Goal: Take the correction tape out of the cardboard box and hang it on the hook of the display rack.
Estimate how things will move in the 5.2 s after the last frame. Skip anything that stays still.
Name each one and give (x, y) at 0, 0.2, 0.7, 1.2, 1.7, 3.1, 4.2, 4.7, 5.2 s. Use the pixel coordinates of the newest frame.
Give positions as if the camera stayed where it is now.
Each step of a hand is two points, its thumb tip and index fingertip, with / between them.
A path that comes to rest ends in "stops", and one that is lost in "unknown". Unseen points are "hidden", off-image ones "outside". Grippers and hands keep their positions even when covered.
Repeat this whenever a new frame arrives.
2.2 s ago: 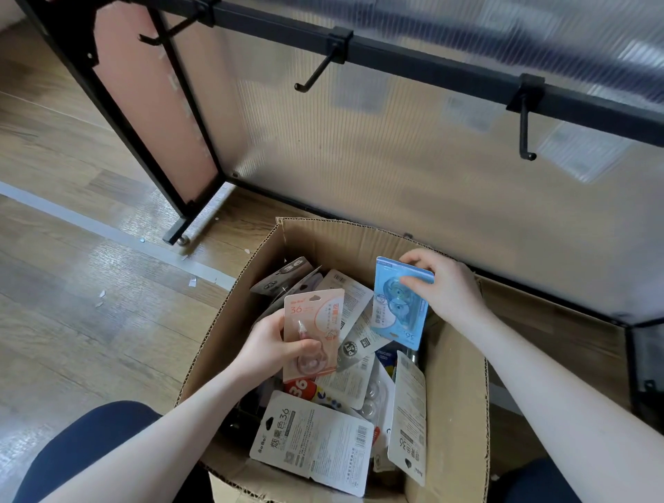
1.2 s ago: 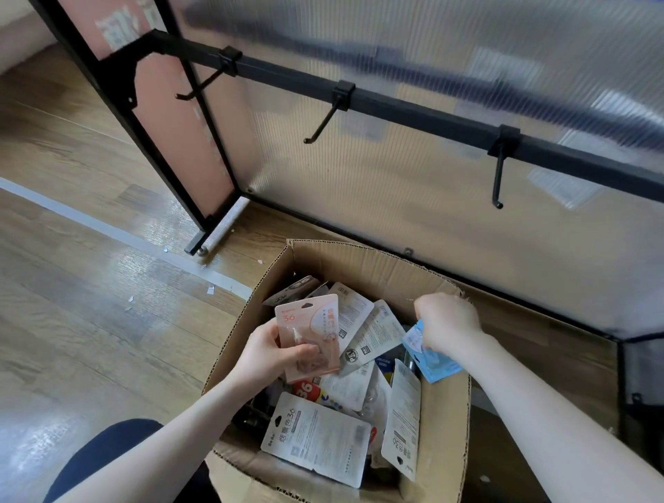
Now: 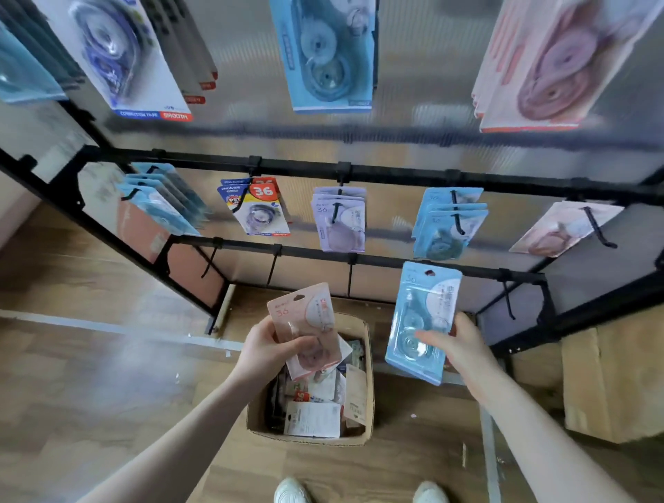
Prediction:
pink correction tape pack: (306, 330) (335, 328) (378, 320) (373, 316) (362, 313) (468, 285) (553, 292) (547, 278) (540, 258)
light blue correction tape pack: (422, 323) (476, 306) (487, 284) (466, 273) (456, 263) (448, 239) stops
left hand: (313, 345)/(304, 326) (351, 344)/(335, 327) (395, 335)/(385, 326) (390, 323)/(380, 309) (377, 318)/(366, 302) (496, 290)/(476, 274) (590, 293)/(579, 271) (579, 278)/(564, 270) (570, 259)/(552, 241)
right hand: (412, 332)/(421, 312) (455, 323)/(464, 304) (474, 302)/(479, 277) (457, 290)/(461, 266) (451, 279)/(457, 260) (640, 288)/(639, 271) outside outside outside/(662, 292)

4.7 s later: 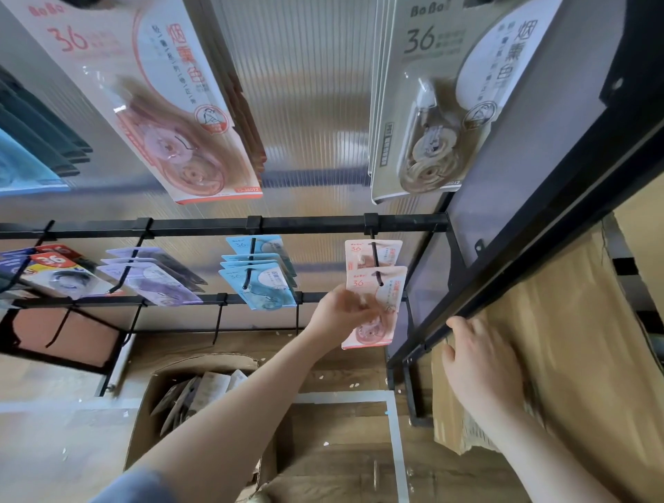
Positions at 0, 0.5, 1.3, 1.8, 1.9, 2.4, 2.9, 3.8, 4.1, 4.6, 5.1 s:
pink correction tape pack: (373, 306) (372, 285) (383, 275) (383, 275) (383, 275) (383, 275) hidden hidden hidden hidden hidden
left hand: (376, 311)/(365, 304) (373, 291)/(364, 273) (288, 347)/(276, 324) (164, 403)/(154, 379) (140, 416)/(130, 389) (42, 450)/(42, 421) (29, 453)/(23, 426) (192, 432)/(197, 401) (202, 438)/(207, 408) (207, 420)/(210, 402) (195, 419)/(202, 412)
right hand: (445, 338)/(446, 320) (442, 337)/(443, 316) (392, 343)/(396, 316) (297, 366)/(293, 330) (277, 372)/(272, 337) (176, 395)/(169, 361) (160, 403)/(153, 371) (236, 385)/(226, 371) (239, 383)/(228, 370) (239, 378)/(231, 366) (242, 376)/(235, 364)

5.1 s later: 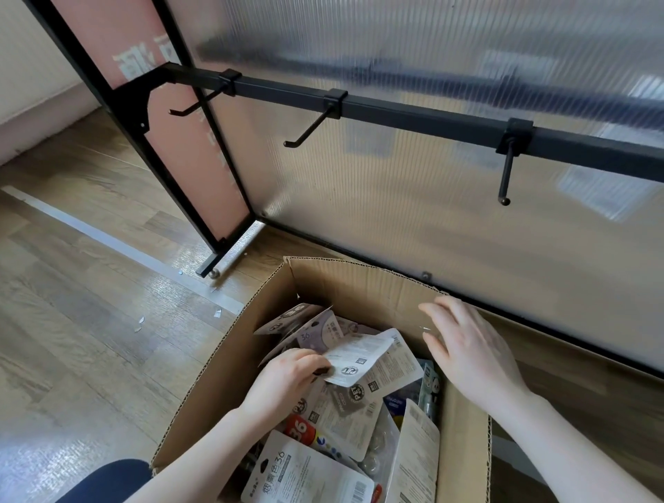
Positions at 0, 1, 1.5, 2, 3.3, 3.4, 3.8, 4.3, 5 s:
blue and red 36 correction tape pack: (355, 358) (295, 362) (299, 364) (292, 360) (275, 334) (273, 328) (283, 310) (300, 257) hidden
blue and red 36 correction tape pack: (386, 373) (386, 373) (386, 373) (370, 370) (360, 349) (369, 342) (383, 302) (410, 265) outside
left hand: (321, 371)/(331, 367) (285, 343)/(288, 337) (291, 358)/(289, 339) (285, 356)/(286, 340) (272, 335)/(271, 319) (268, 328)/(268, 315) (275, 300)/(275, 290) (290, 243)/(289, 232) unknown
right hand: (430, 341)/(426, 312) (418, 343)/(407, 325) (405, 365)/(381, 337) (388, 389)/(361, 348) (397, 341)/(376, 335) (402, 340)/(384, 334) (404, 322)/(399, 324) (432, 290)/(426, 293) unknown

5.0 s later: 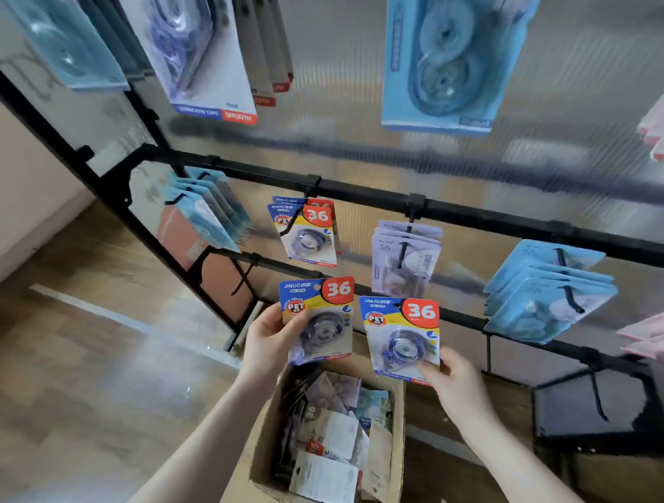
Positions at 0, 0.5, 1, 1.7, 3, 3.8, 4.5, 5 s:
blue and red 36 correction tape pack: (317, 319) (261, 267) (277, 265) (287, 257) (298, 220) stops
blue and red 36 correction tape pack: (400, 339) (333, 298) (339, 315) (341, 312) (305, 278) (314, 267) (300, 252) (300, 252)
left hand: (307, 310)/(310, 304) (260, 262)/(261, 258) (271, 255)/(276, 253) (281, 244)/(281, 248) (225, 276)/(221, 275) (222, 285)/(219, 282) (244, 284)/(240, 279) (293, 328)/(280, 316)
right hand: (415, 360)/(412, 360) (342, 322)/(336, 321) (347, 339)/(341, 330) (347, 335)/(342, 326) (311, 296)/(306, 295) (316, 279)/(316, 279) (358, 308)/(372, 292) (424, 383)/(448, 349)

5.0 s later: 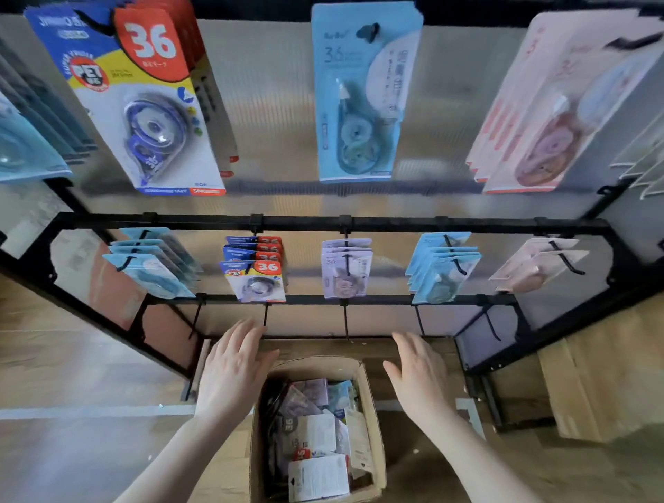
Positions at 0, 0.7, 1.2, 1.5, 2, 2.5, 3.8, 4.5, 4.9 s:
blue and red 36 correction tape pack: (310, 432) (310, 432) (310, 432) (310, 432) (320, 430) (320, 430) (311, 408) (308, 414) (305, 413)
left hand: (277, 345)/(257, 342) (335, 407)/(316, 390) (316, 415)/(303, 397) (317, 423)/(310, 402) (322, 447)/(309, 412) (326, 448)/(309, 410) (299, 415)/(299, 414) (303, 413)/(299, 406) (302, 411)/(297, 402)
right hand: (385, 353)/(393, 324) (423, 399)/(424, 364) (372, 400)/(374, 376) (354, 396)/(352, 373) (346, 404)/(341, 383) (347, 406)/(342, 384) (344, 408)/(339, 396) (340, 435)/(342, 424) (343, 470)/(337, 424)

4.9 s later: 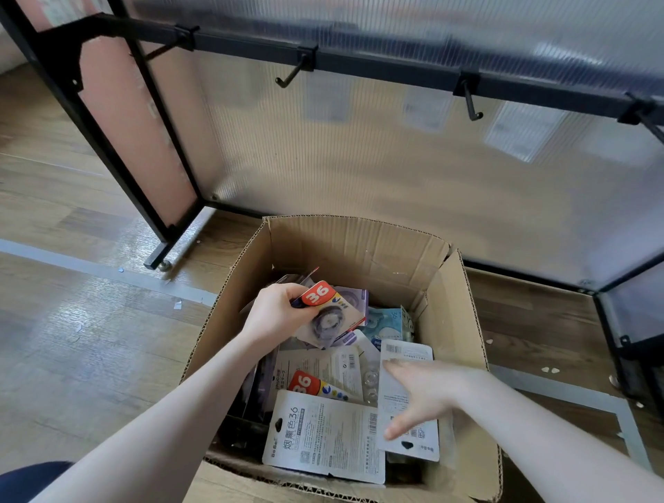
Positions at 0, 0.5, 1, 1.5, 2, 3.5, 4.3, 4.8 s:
blue and red 36 correction tape pack: (327, 314) (325, 315) (321, 315) (319, 315) (328, 284) hidden hidden hidden
pink correction tape pack: (408, 399) (402, 395) (402, 392) (390, 351) (395, 307) hidden hidden hidden
left hand: (322, 302)/(317, 289) (319, 302)/(314, 288) (314, 304)/(311, 292) (312, 313)/(308, 303) (322, 278)/(321, 274) unknown
right hand: (381, 433)/(378, 355) (414, 472)/(373, 367) (426, 449)/(371, 367) (396, 363)/(380, 364) (398, 293)/(399, 290) unknown

